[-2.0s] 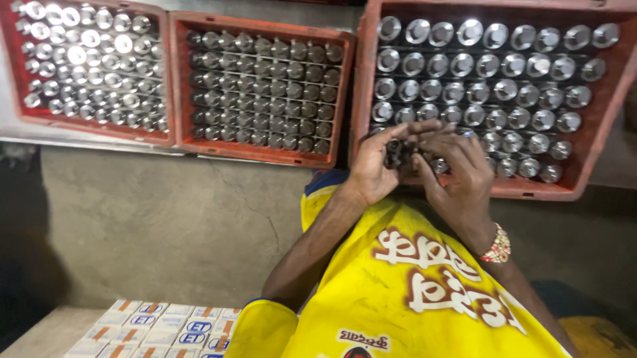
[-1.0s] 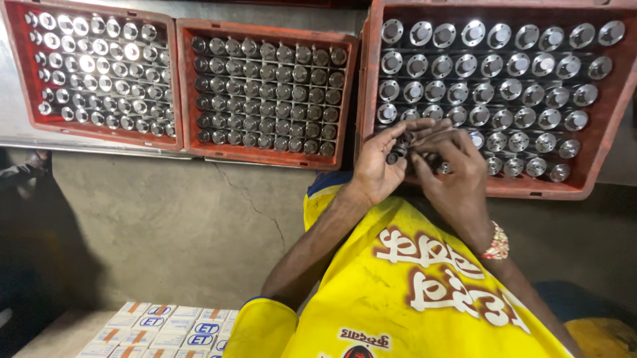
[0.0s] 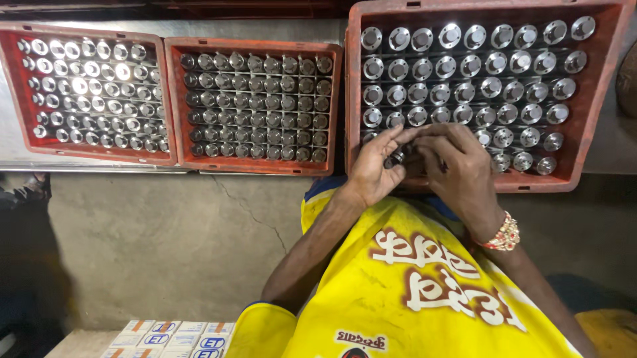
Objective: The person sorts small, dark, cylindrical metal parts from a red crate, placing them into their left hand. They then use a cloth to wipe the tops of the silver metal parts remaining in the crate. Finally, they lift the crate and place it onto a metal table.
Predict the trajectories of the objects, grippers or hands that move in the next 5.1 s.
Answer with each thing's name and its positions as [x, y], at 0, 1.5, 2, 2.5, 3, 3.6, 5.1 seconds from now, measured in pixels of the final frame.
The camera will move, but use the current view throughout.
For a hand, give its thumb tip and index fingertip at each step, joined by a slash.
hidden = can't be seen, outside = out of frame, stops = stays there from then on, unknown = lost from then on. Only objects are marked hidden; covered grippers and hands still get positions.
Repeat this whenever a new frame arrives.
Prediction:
handful of small dark caps: [397, 157] [409, 162] [412, 167] [403, 162] [408, 161] [413, 164] [387, 168]
left hand: [397, 123]/[423, 123] [409, 127]/[442, 135] [421, 132]/[458, 147] [411, 136]/[441, 145] [414, 125]/[454, 138] [421, 126]/[461, 141] [387, 127]/[427, 131]
right hand: [424, 154]/[423, 142] [433, 161]/[436, 151] [462, 173]/[469, 164] [528, 148]/[534, 147] [490, 156]/[496, 150] [459, 168]/[473, 162] [419, 162]/[419, 150]

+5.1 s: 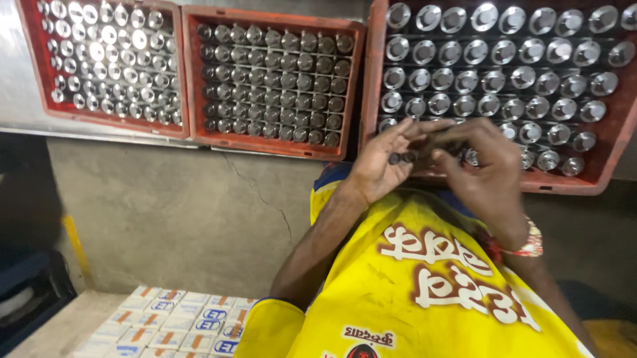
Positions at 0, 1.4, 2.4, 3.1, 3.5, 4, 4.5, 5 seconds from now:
handful of small dark caps: [401, 157] [363, 151] [386, 153] hidden hidden hidden hidden hidden
left hand: [406, 114]/[448, 121] [357, 113]/[395, 106] [376, 109]/[416, 103] [392, 117]/[415, 117] [399, 151]/[399, 151] [394, 165]/[398, 162] [418, 146]/[421, 143] [525, 84]/[548, 76]
right hand: [436, 153]/[437, 140] [435, 154]/[432, 148] [396, 165]/[391, 145] [438, 149]/[452, 141] [627, 97]/outside outside outside outside

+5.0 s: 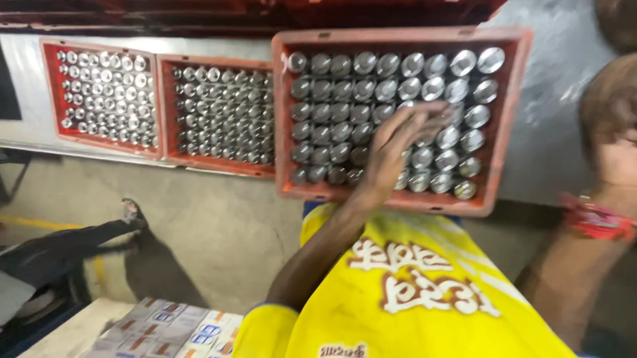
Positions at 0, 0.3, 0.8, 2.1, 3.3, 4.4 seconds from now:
handful of small dark caps: hidden [386, 135] [340, 154] [345, 163] [342, 159] [345, 165]
left hand: [415, 116]/[439, 109] [392, 98]/[426, 96] [332, 129]/[358, 129] [341, 138]/[366, 142] [337, 136]/[357, 137] [336, 143]/[358, 144]
right hand: outside/[635, 76] [403, 105]/[394, 110] [374, 167]/[384, 167] [337, 185]/[334, 167] [406, 190]/[414, 187] [346, 197]/[346, 189]

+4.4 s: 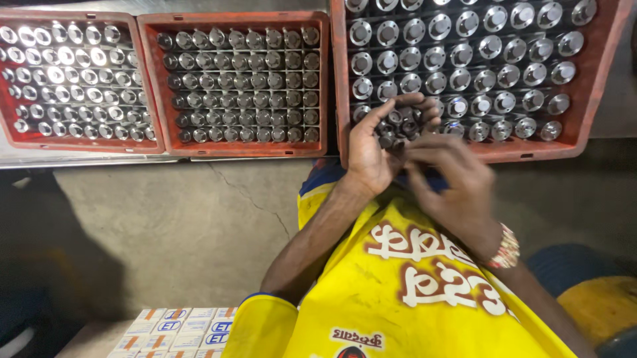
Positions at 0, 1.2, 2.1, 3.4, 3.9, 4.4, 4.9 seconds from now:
handful of small dark caps: [400, 125] [399, 120] [394, 111] [401, 119] [402, 126] [403, 125] [403, 117]
left hand: [386, 101]/[416, 98] [391, 95]/[420, 94] [384, 88]/[409, 87] [395, 98]/[425, 96] [398, 100]/[438, 92] [400, 102]/[435, 95] [396, 98]/[428, 90]
right hand: [419, 160]/[422, 149] [404, 151]/[411, 141] [478, 152]/[496, 144] [509, 149]/[524, 138] [418, 149]/[429, 133] [533, 133]/[547, 136] [532, 154]/[548, 141]

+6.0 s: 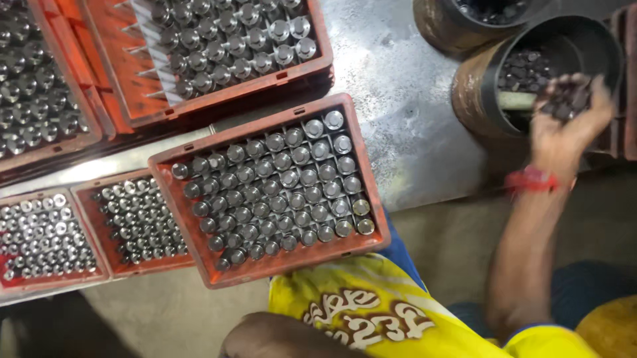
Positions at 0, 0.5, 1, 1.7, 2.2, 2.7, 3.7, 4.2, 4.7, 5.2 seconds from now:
cream cylindrical tapping tool: [518, 100] [535, 107] [553, 115] [219, 139] [254, 130] [302, 121] [373, 109] [394, 103] [408, 126] [347, 140]
right hand: [619, 47]/[593, 55] [489, 83]/[497, 56] [506, 104]/[514, 94] [211, 140]/[191, 130] [239, 126]/[230, 113] [286, 117]/[287, 111] [354, 103]/[368, 93] [376, 96]/[389, 83] [392, 116]/[409, 104] [336, 143]/[340, 112]

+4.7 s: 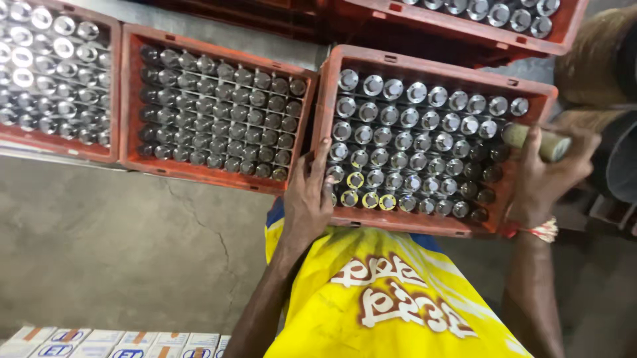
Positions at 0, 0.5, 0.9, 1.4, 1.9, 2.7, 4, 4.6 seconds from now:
cream cylindrical tapping tool: [536, 141] [498, 130] [527, 133] [465, 117] [434, 95] [426, 140] [493, 164] [557, 170]
left hand: [329, 178]/[325, 139] [330, 178]/[327, 139] [332, 180]/[329, 140] [339, 177]/[332, 138] [344, 176]/[335, 134] [346, 174]/[334, 134] [331, 175]/[319, 134] [330, 175]/[319, 136]
right hand: [544, 127]/[570, 124] [498, 128]/[546, 102] [500, 111]/[531, 102] [456, 100]/[471, 89] [422, 86]/[418, 75] [428, 138]/[444, 126] [498, 164]/[509, 157] [538, 154]/[552, 152]

